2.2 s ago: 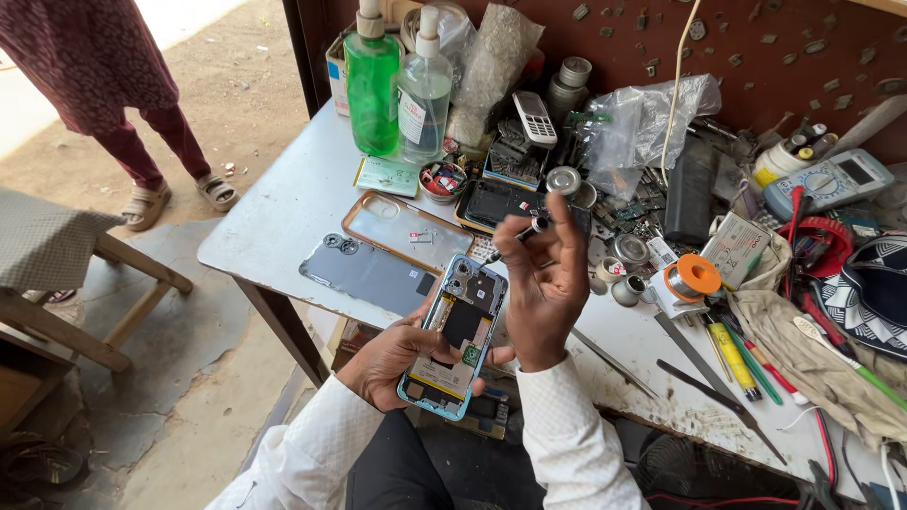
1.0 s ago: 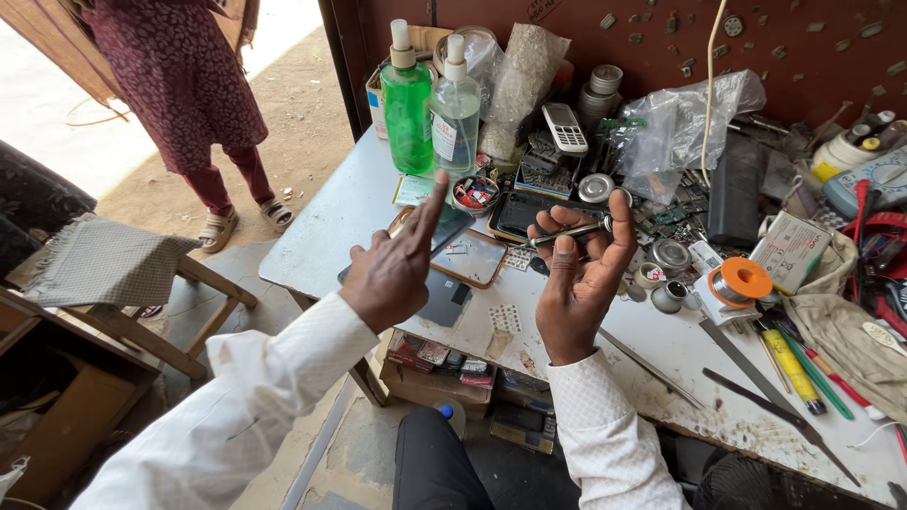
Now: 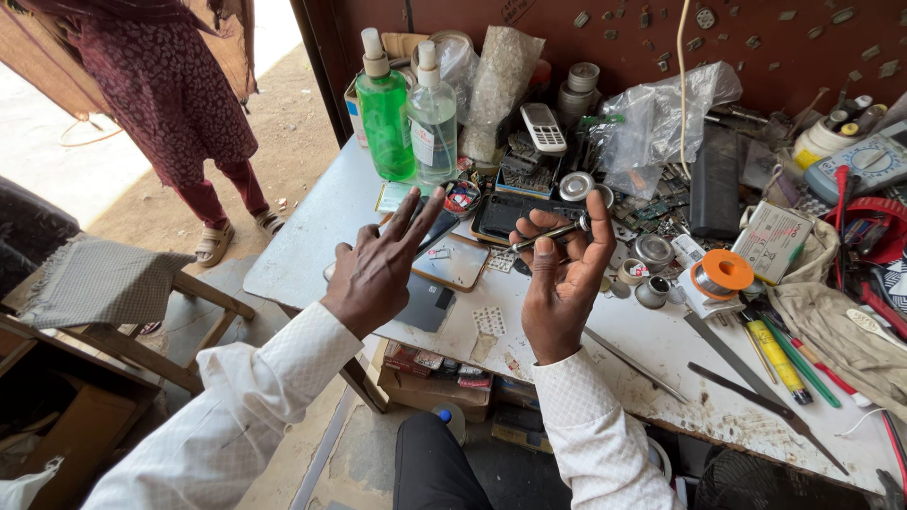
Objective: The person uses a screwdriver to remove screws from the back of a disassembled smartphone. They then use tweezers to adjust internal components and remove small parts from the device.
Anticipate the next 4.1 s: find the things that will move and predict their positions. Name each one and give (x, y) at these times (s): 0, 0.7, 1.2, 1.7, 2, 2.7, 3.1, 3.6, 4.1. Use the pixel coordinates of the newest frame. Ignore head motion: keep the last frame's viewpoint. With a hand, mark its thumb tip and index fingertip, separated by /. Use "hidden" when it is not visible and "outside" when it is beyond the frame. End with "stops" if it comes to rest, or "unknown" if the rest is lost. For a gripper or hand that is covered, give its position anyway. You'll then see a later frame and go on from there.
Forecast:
opened light blue smartphone: (422, 241) (466, 332) (464, 332) (463, 331) (462, 330) (465, 328) stops
small metal precision screwdriver: (550, 235) (560, 262) (531, 257) (524, 261) (516, 257) (523, 261) (527, 254) (516, 247) (518, 245)
left hand: (375, 278)/(436, 204) (459, 364)/(470, 258) (453, 366)/(475, 254) (459, 362)/(471, 258) (462, 357)/(471, 265) (466, 352)/(467, 268) (470, 348)/(474, 265) (471, 350)/(493, 296) (472, 346)/(474, 270)
right hand: (541, 238)/(592, 197) (553, 270)/(604, 234) (520, 266)/(556, 233) (510, 273)/(544, 242) (510, 271)/(537, 240) (499, 261)/(525, 240) (506, 254)/(525, 234) (516, 245)/(533, 216) (522, 252)/(545, 212)

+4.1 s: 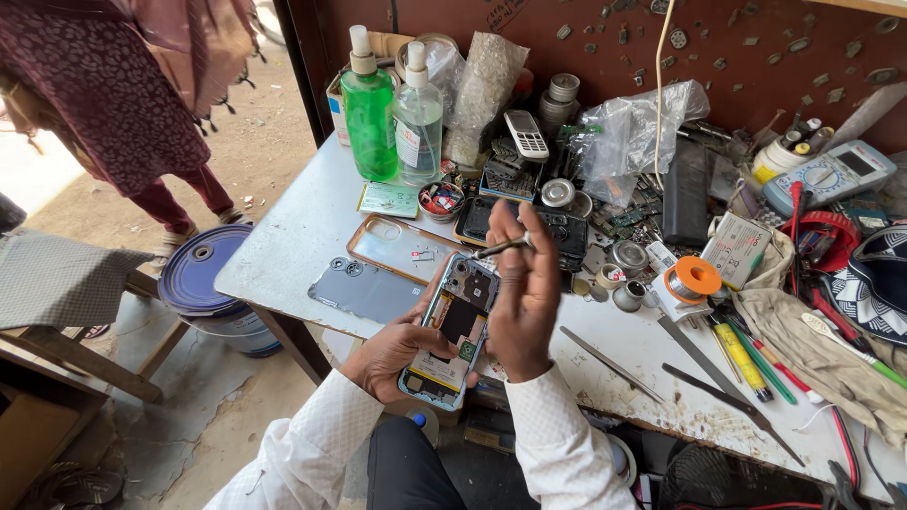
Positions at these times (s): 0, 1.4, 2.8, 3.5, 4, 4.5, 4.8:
opened light blue smartphone: (451, 330) (411, 253) (469, 183) (471, 199) (398, 281) (410, 295) (416, 294)
small metal precision screwdriver: (500, 248) (513, 210) (442, 72) (505, 166) (559, 248) (494, 238) (471, 243)
left hand: (452, 349)/(454, 272) (410, 306)/(414, 206) (490, 230)/(454, 151) (491, 255)/(457, 165) (388, 306)/(398, 223) (403, 323)/(416, 235) (412, 319)/(411, 232)
right hand: (504, 256)/(527, 217) (511, 208)/(567, 175) (431, 50)/(420, 62) (460, 149)/(442, 145) (561, 249)/(587, 220) (471, 254)/(532, 206) (451, 260)/(502, 213)

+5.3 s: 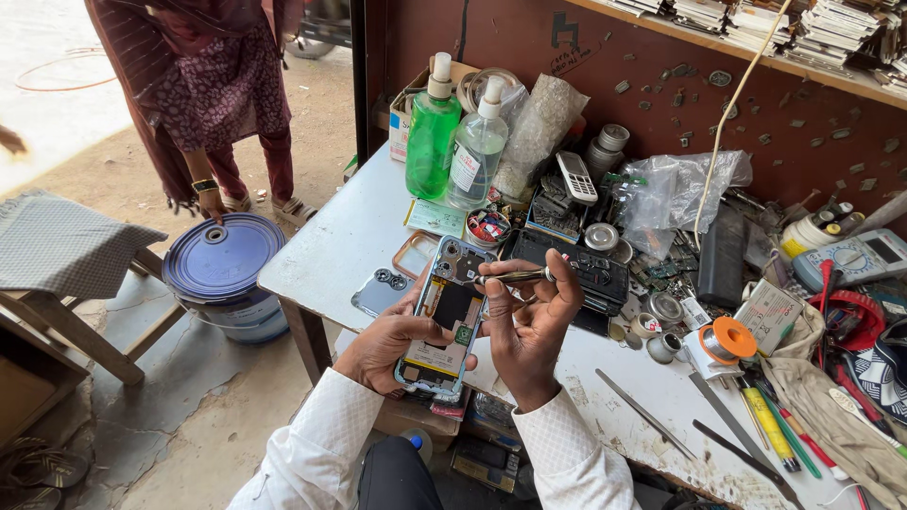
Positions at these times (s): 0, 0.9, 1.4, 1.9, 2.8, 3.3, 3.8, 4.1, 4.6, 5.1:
opened light blue smartphone: (444, 316) (443, 309) (437, 299) (439, 299) (441, 300) (434, 291) (428, 277) (414, 271) (411, 298) (453, 340)
small metal precision screwdriver: (513, 276) (497, 266) (489, 245) (493, 248) (496, 245) (508, 243) (534, 248) (514, 226) (516, 249) (550, 276)
left hand: (444, 341)/(451, 257) (445, 333)/(443, 249) (436, 319)/(443, 251) (438, 317)/(448, 248) (442, 318)/(448, 247) (437, 306)/(446, 246) (430, 304)/(430, 212) (414, 304)/(422, 207) (400, 327)/(427, 242) (440, 371)/(458, 268)
right hand: (490, 288)/(550, 252) (480, 279)/(520, 243) (476, 250)/(501, 219) (481, 241)/(505, 211) (490, 246)/(516, 211) (491, 249)/(561, 214) (526, 249)/(590, 219) (503, 240)/(501, 208) (483, 269)/(530, 206) (532, 283)/(603, 247)

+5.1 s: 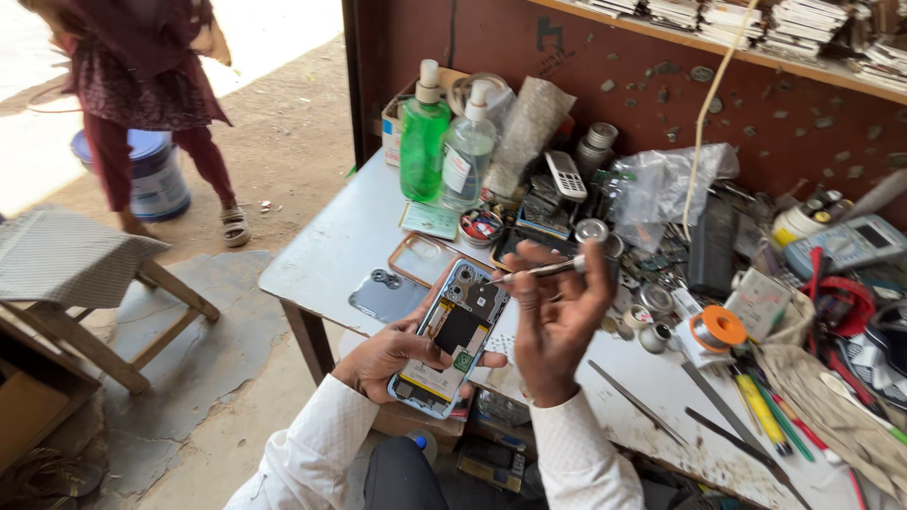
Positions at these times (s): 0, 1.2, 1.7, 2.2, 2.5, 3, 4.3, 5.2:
opened light blue smartphone: (451, 337) (458, 354) (455, 353) (457, 353) (460, 355) (460, 351) (464, 348) (465, 342)
small metal precision screwdriver: (541, 271) (501, 296) (492, 295) (497, 297) (496, 301) (498, 298) (496, 279) (524, 259)
left hand: (438, 367)/(454, 267) (464, 370)/(476, 288) (457, 370)/(471, 289) (459, 373)/(476, 289) (464, 371)/(476, 299) (462, 367)/(471, 296) (466, 360)/(479, 299) (464, 355)/(482, 292)
right hand: (524, 278)/(591, 240) (488, 310)/(522, 271) (484, 304)/(512, 265) (482, 309)/(517, 271) (483, 312)/(507, 278) (485, 297)/(510, 264) (488, 275)/(502, 241) (518, 261)/(572, 219)

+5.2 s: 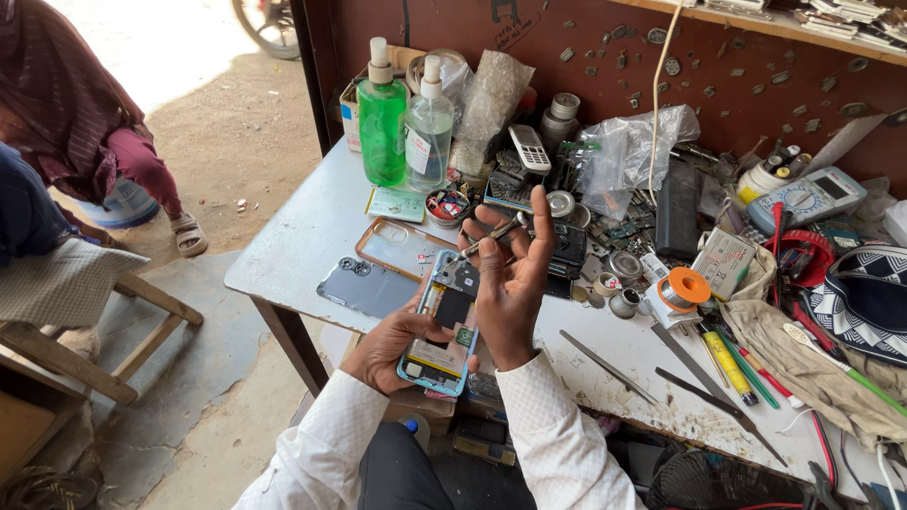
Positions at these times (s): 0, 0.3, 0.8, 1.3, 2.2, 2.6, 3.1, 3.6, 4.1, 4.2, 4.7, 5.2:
opened light blue smartphone: (444, 323) (395, 308) (405, 334) (441, 359) (438, 360) (441, 359) (439, 359) (441, 359) (441, 359) (441, 359) (439, 354) (426, 336)
small metal precision screwdriver: (493, 235) (469, 206) (474, 222) (525, 267) (491, 292) (486, 284) (481, 278) (490, 276) (488, 282) (490, 276) (480, 272) (487, 245)
left hand: (443, 336)/(458, 273) (397, 330)/(398, 246) (399, 362)/(405, 267) (432, 386)/(452, 293) (436, 380)/(450, 297) (440, 378)/(448, 298) (439, 378)/(449, 298) (438, 380)/(451, 297) (436, 381)/(450, 295) (437, 380)/(450, 294) (439, 372)/(456, 301) (423, 355)/(432, 276)
right hand: (487, 238)/(538, 192) (472, 202)/(470, 173) (446, 247)/(484, 172) (507, 279)/(570, 234) (475, 304)/(505, 267) (476, 296)/(499, 255) (475, 282)/(485, 253) (471, 279)/(486, 245) (476, 270)/(495, 239) (489, 277)/(503, 239) (477, 282)/(493, 239) (479, 252)/(536, 200)

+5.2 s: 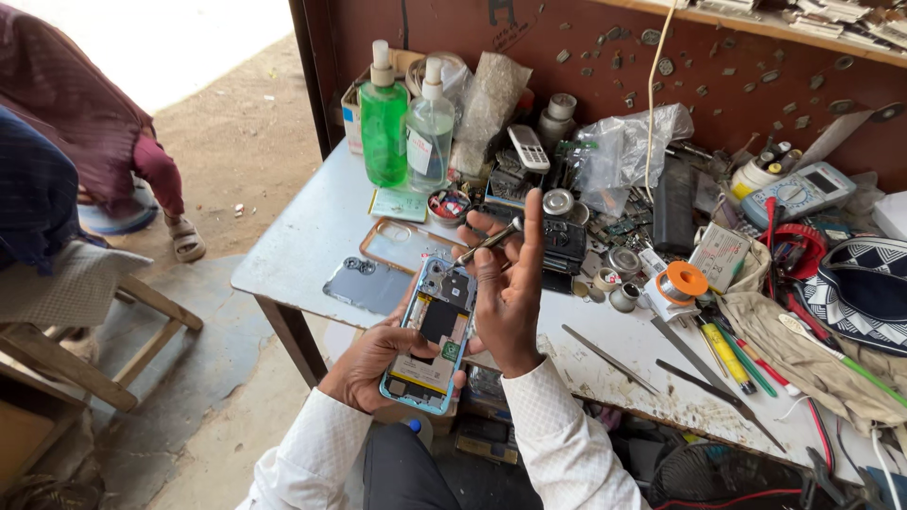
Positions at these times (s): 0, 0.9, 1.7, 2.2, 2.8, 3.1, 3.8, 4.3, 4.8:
opened light blue smartphone: (429, 334) (393, 319) (455, 362) (455, 363) (459, 361) stops
small metal precision screwdriver: (489, 242) (475, 226) (515, 291) (500, 287) (491, 285) (493, 278) stops
left hand: (427, 353)/(434, 275) (384, 348)/(395, 252) (455, 383)/(468, 300) (455, 382)/(465, 303) (461, 377)/(469, 302) (458, 374)/(466, 298) (458, 373)/(465, 299) (461, 374)/(470, 301) (463, 372)/(477, 312)
right hand: (481, 250)/(536, 198) (453, 247)/(483, 176) (495, 303)/(546, 267) (480, 298)/(518, 261) (480, 297)/(505, 263) (495, 282)/(505, 249) (478, 269)/(493, 237) (496, 274)/(507, 236) (491, 281)/(502, 237)

